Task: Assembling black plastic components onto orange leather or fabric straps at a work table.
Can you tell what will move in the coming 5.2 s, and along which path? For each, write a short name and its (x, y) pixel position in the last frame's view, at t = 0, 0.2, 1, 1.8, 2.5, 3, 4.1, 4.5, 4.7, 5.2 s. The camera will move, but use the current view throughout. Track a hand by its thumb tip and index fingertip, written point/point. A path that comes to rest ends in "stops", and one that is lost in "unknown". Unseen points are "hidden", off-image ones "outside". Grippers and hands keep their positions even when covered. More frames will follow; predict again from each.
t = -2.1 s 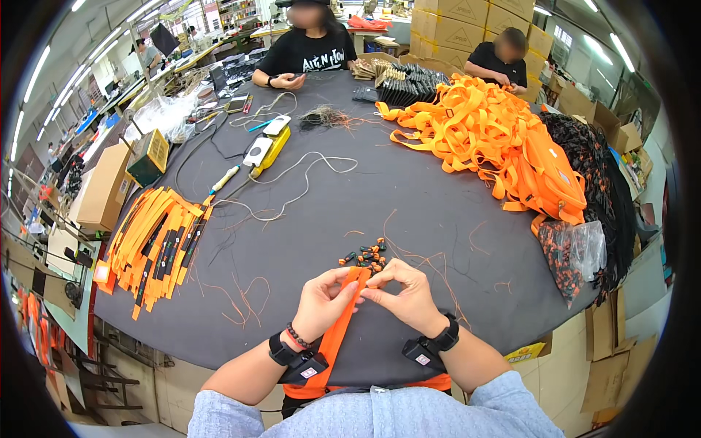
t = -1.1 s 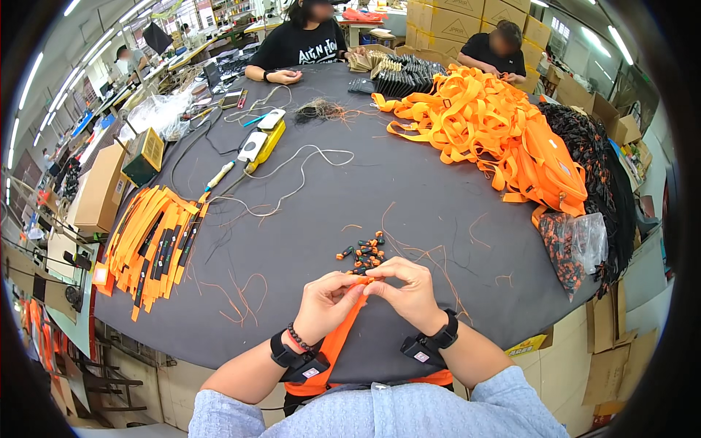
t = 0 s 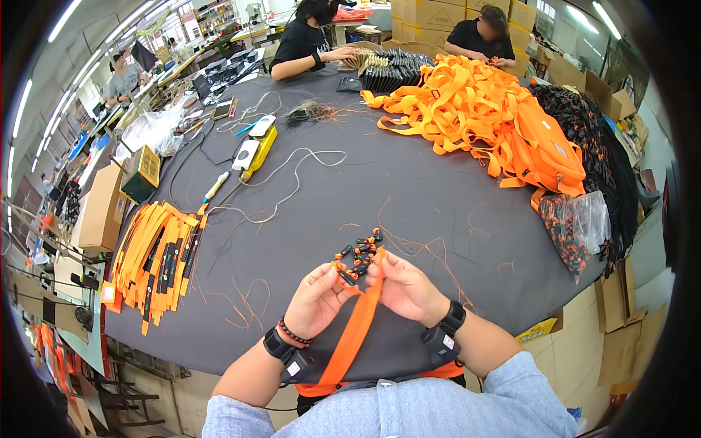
orange zipper strap: (357, 325) (361, 331) (361, 335) (362, 335) (354, 334) (355, 335) (354, 336) (373, 313) (368, 316) (366, 312)
black and orange zipper slider: (346, 277) (350, 279) (359, 289) (362, 293) (361, 293) (362, 294) (366, 298) (379, 322) (371, 317) (361, 324)
left hand: (332, 272)/(344, 267) (333, 275)/(347, 270) (347, 284)/(354, 280) (349, 286)/(358, 285) (353, 287)/(360, 279) (355, 288)/(362, 281) (362, 293)/(365, 286) (374, 310)/(375, 315) (369, 297)/(379, 306) (372, 304)/(377, 316)
right hand: (387, 261)/(375, 259) (381, 271)/(372, 270) (368, 288)/(367, 284) (368, 289)/(368, 286) (371, 286)/(364, 275) (369, 287)/(365, 279) (368, 284)/(370, 284) (419, 227)/(415, 235) (420, 224)/(414, 229) (420, 221)/(433, 209)

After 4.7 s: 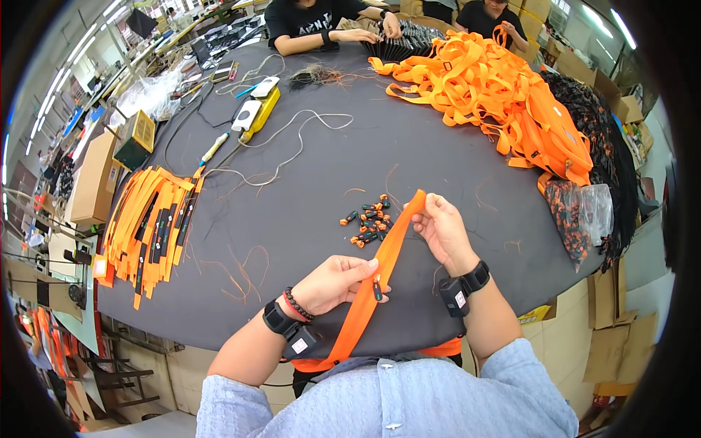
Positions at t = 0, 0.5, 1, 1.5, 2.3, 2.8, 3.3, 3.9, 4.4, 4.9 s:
orange zipper strap: (372, 287) (370, 283) (445, 353) (380, 343) hidden hidden hidden hidden hidden hidden
black and orange zipper slider: (377, 289) (365, 296) (416, 361) (397, 339) hidden hidden hidden hidden hidden hidden
bundle of orange zipper straps: (378, 356) (378, 356) (378, 356) (374, 347) (415, 363) (575, 431) outside hidden hidden hidden
left hand: (376, 267)/(385, 277) (378, 275)/(382, 287) (319, 387)/(317, 385) (341, 363)/(342, 332) (362, 347)/(370, 325) (378, 346)/(389, 330) (384, 352)/(392, 339) (330, 330)/(338, 317) (287, 335)/(256, 292) (307, 334)/(278, 279)
right hand: (429, 193)/(422, 198) (431, 190)/(443, 178) (560, 291)/(568, 284) (423, 357)/(416, 335) (403, 376)/(399, 360) (578, 417)/(587, 404) outside (562, 370)/(572, 356) (421, 312)/(438, 259) (411, 290)/(419, 239)

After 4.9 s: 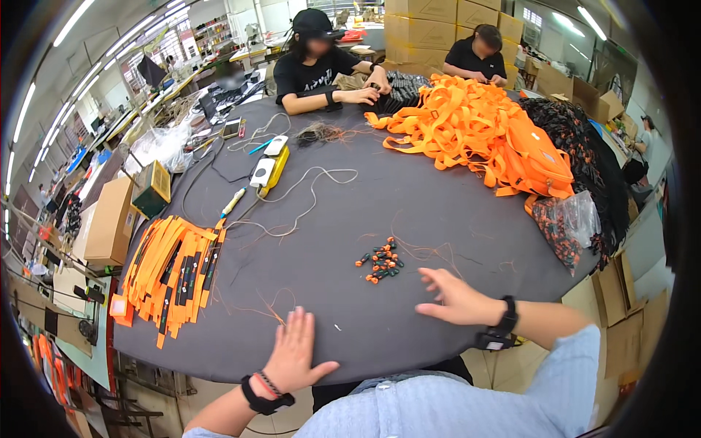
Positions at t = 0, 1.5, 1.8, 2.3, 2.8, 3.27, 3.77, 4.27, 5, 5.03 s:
bunch of black and orange zipper sliders: (381, 262) hidden (358, 281) (347, 274) (344, 273) (358, 269) hidden hidden (604, 260) (605, 256)
black and orange zipper slider: hidden hidden (417, 262) (413, 261) (390, 265) hidden hidden hidden hidden hidden
left hand: (333, 362)/(305, 315) (346, 256)/(365, 256) (354, 265)/(373, 261) (339, 258)/(347, 256) (336, 256)/(343, 256) (359, 266)/(362, 274) (358, 268)/(360, 275) (347, 269)/(350, 284) (344, 261)/(350, 279) (343, 260)/(349, 279)
right hand: (423, 313)/(426, 271) (369, 258)/(375, 262) (348, 290)/(353, 279) (399, 270)/(403, 249) (388, 260)/(384, 263) (361, 254)/(346, 257) (349, 254)/(338, 262) (334, 273)/(328, 277) (600, 250)/(601, 246) (603, 249)/(604, 245)

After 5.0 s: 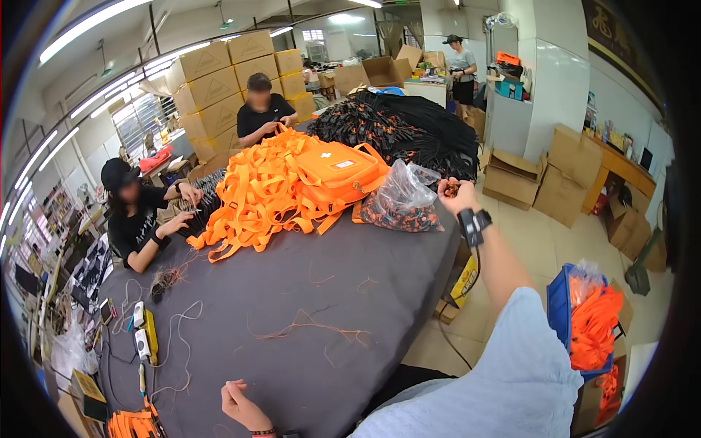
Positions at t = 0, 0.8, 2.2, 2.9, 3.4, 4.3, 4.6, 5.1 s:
loose orange thread scraps: (309, 325) (309, 325) (284, 393) (317, 377) (309, 381) hidden hidden hidden
left hand: (226, 385)/(244, 394) (246, 398)/(232, 389) outside/(238, 423) (328, 398)/(277, 360) (325, 405)/(280, 366) outside outside outside/(320, 414)
right hand: (445, 185)/(442, 182) (398, 267)/(394, 245) (355, 362)/(318, 323) (346, 377)/(325, 343) (430, 379)/(420, 350) (459, 391)/(455, 367) (435, 399)/(423, 375) (422, 405)/(405, 392)

